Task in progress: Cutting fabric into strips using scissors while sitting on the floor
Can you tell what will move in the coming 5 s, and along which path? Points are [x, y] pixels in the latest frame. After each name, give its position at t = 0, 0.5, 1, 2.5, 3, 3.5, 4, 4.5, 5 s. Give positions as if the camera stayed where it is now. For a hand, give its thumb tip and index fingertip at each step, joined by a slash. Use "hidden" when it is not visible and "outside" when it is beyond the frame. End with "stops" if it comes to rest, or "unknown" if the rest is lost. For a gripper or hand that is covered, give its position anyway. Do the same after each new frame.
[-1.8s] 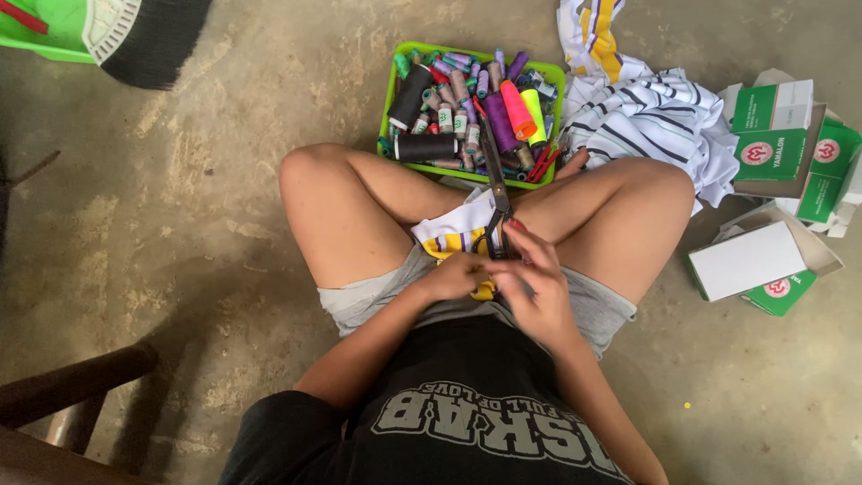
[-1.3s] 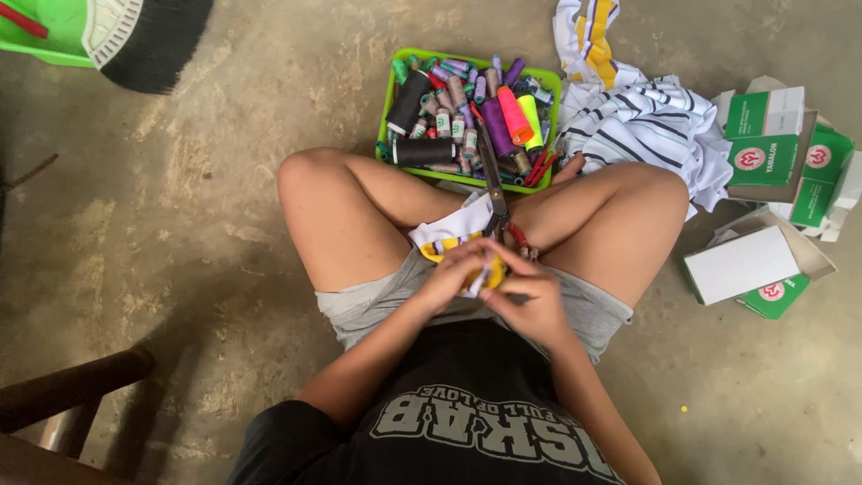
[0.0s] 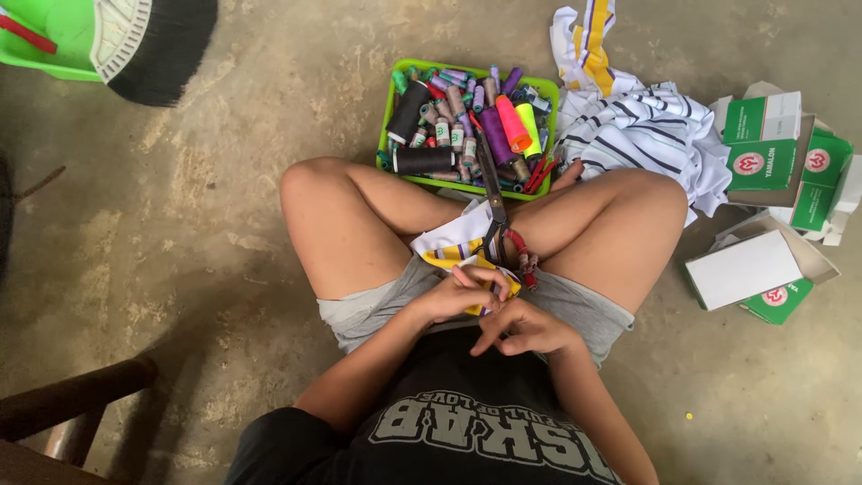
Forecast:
yellow, white and purple striped fabric: [461, 252] [463, 251] [462, 254] [431, 310] [382, 257] [471, 292] [514, 128] [525, 176] [510, 201]
left hand: [501, 306]/[509, 302] [486, 320]/[503, 302] [499, 304]/[513, 292] [386, 375]/[399, 390] [220, 284]/[292, 231] [408, 271]/[425, 282] [418, 205]/[455, 194] [456, 250]/[490, 225] [448, 178]/[481, 157]
right hand: [507, 349]/[476, 350] [539, 339]/[492, 343] [503, 324]/[486, 330] [434, 335]/[435, 267] [470, 322]/[471, 329] [533, 309]/[517, 279] [623, 133]/[640, 77] [495, 237]/[491, 190] [552, 208]/[549, 197]

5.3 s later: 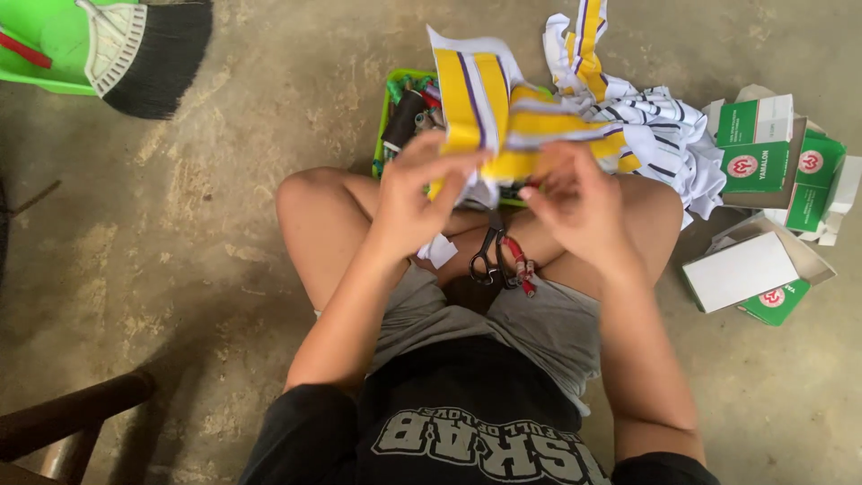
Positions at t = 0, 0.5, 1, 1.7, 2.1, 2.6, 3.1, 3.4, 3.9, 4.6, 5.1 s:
large black-handled scissors: [494, 218] [494, 218] [494, 218] [490, 222] [492, 224] [531, 293] [522, 281] [504, 274] [497, 272] [551, 266] [582, 252]
yellow, white and purple striped fabric: [512, 124] [516, 223] [510, 139] [483, 176] [480, 175] [483, 174] [482, 179] [482, 180] [484, 182] [498, 213] [514, 294]
left hand: [464, 165]/[490, 151] [412, 241]/[428, 241] [453, 166]/[457, 133] [452, 224]/[466, 218] [449, 215]/[459, 200] [437, 201]/[448, 183] [439, 207]/[451, 189] [447, 202]/[451, 174] [454, 214]/[470, 192] [474, 258]/[488, 236] [495, 376]/[529, 372]
right hand: [518, 201]/[534, 157] [526, 242]/[515, 231] [572, 171]/[565, 133] [475, 264]/[502, 232] [474, 264]/[495, 271] [556, 335]/[544, 322] [504, 348]/[515, 317] [489, 332]/[489, 297] [479, 334]/[485, 302] [496, 317]/[529, 279] [527, 310]/[568, 276]

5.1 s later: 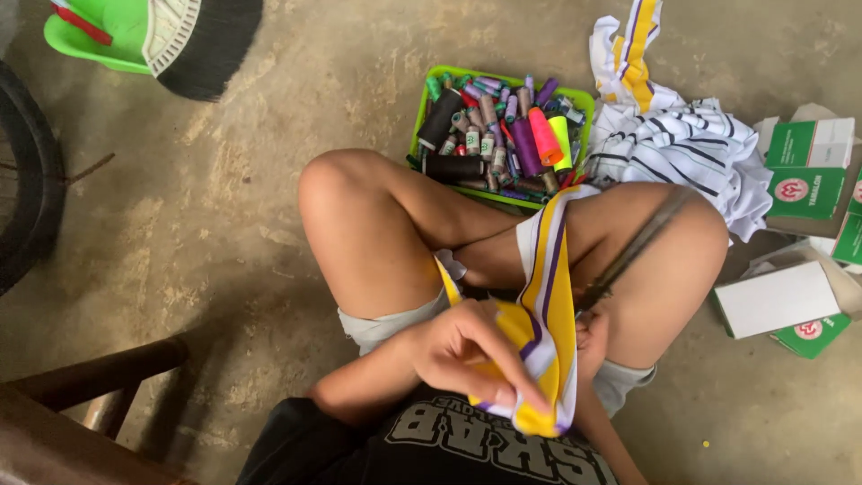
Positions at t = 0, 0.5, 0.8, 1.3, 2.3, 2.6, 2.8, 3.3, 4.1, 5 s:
large black-handled scissors: [609, 276] [585, 243] [579, 249] [619, 268] [773, 206] [846, 233] [720, 251] [533, 295] [525, 281] [521, 277]
yellow, white and purple striped fabric: [539, 323] [583, 351] [581, 350] [531, 354] [557, 233] [595, 202] [532, 227] [548, 224] [537, 226] [535, 229]
left hand: [515, 401]/[547, 400] [585, 441]/[669, 406] outside [491, 454]/[517, 479] [473, 188]/[489, 174] [495, 188]/[506, 177] [479, 218]/[495, 212] [496, 181]/[506, 140] [509, 220]/[512, 145] [515, 235]/[509, 143]
right hand: [547, 326]/[593, 296] [580, 300]/[594, 278] [595, 287]/[590, 267] [614, 283]/[586, 256] [691, 252]/[724, 239] [733, 256]/[788, 243] [660, 290]/[707, 279] [538, 381]/[535, 326] [538, 354]/[527, 301] [526, 349]/[525, 298]

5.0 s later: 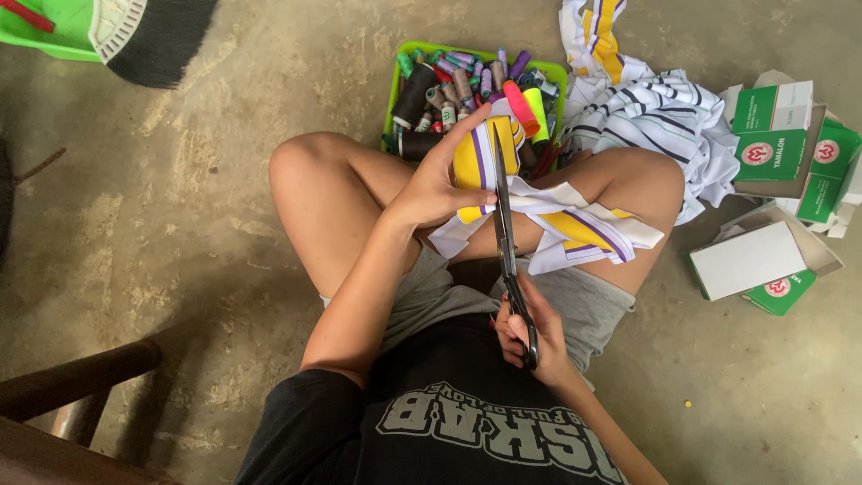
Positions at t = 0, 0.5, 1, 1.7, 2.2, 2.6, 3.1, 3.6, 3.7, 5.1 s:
left hand: [498, 203]/[488, 107] [497, 204]/[488, 110] [497, 202]/[488, 109] [488, 161]/[498, 114] [496, 180]/[498, 102] [502, 196]/[506, 104] [500, 211]/[505, 113] [498, 211]/[500, 109] [497, 211]/[498, 110] [481, 166]/[487, 115]

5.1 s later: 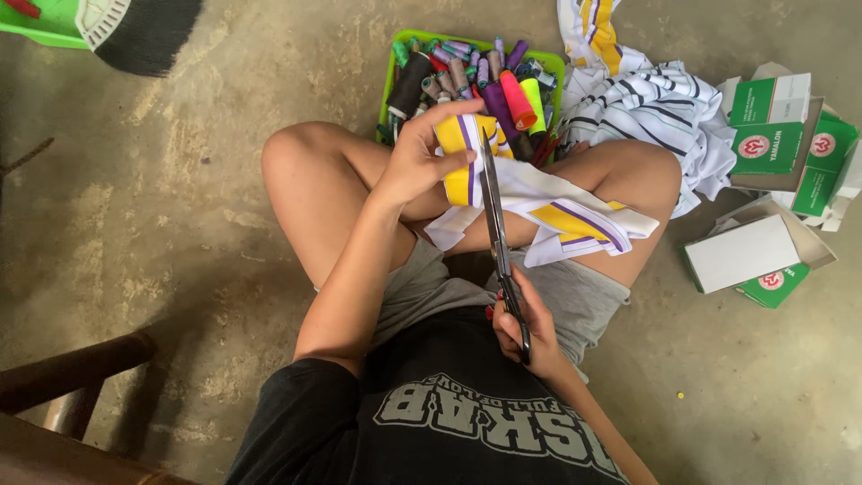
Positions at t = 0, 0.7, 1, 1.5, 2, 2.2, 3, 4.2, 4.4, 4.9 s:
left hand: [478, 157]/[485, 104] [491, 184]/[499, 107] [499, 195]/[503, 98] [500, 201]/[502, 97] [493, 198]/[495, 96] [492, 201]/[496, 99] [495, 189]/[504, 102] [494, 160]/[505, 108] [494, 168]/[506, 104] [508, 199]/[510, 104]

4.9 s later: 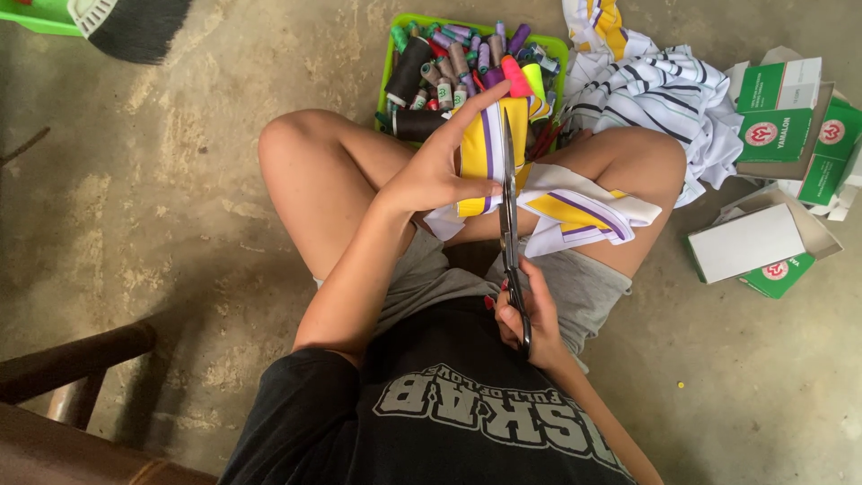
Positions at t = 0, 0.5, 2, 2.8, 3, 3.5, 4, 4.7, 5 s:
large black-handled scissors: [510, 230] [506, 233] [509, 229] [511, 232] [511, 231] [510, 229] [506, 228] [507, 226] [502, 212]
left hand: [507, 188]/[509, 89] [494, 152]/[505, 96] [502, 172]/[506, 88] [504, 189]/[508, 89] [503, 192]/[508, 92] [503, 195]/[506, 93] [497, 194]/[497, 96] [488, 151]/[501, 91] [483, 150]/[483, 70]
right hand: [503, 309]/[514, 256] [500, 307]/[513, 255] [499, 308]/[517, 255] [506, 318]/[517, 255] [507, 319]/[517, 255] [501, 310]/[518, 255] [497, 301]/[513, 250] [501, 304]/[517, 250] [496, 288]/[509, 233]

